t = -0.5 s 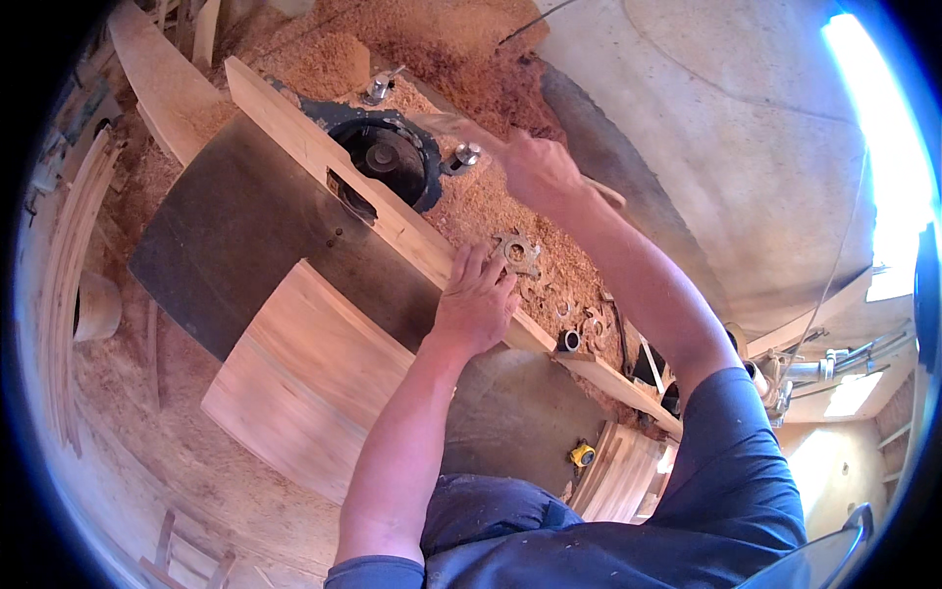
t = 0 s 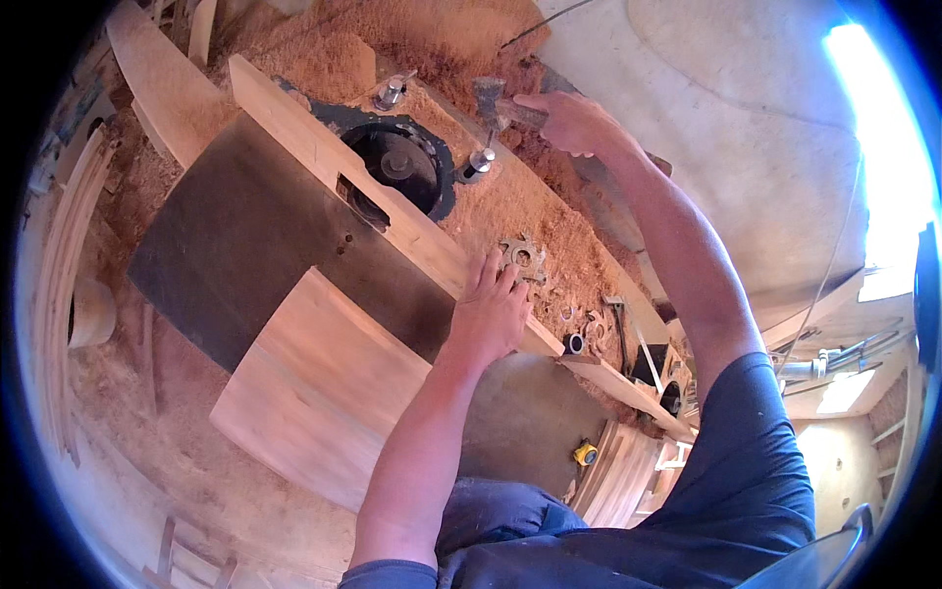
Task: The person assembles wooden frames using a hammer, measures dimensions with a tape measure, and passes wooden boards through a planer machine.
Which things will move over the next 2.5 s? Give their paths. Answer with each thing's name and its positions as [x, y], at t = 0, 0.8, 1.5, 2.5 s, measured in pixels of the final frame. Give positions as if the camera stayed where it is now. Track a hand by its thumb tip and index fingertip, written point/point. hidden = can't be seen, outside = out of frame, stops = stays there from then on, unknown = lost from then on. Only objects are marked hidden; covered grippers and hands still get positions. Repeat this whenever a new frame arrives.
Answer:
hammer with wooden handle: [530, 118] [579, 300] [571, 309] [571, 309]
wide light wooden panel: [321, 386] [333, 390] [413, 378] [412, 378]
left hand: [528, 305]/[520, 284] [244, 411]/[208, 412] [344, 404]/[317, 414] [353, 307]/[273, 286]
right hand: [552, 131]/[515, 92] [591, 310]/[584, 287] [456, 423]/[461, 397] [453, 412]/[464, 384]

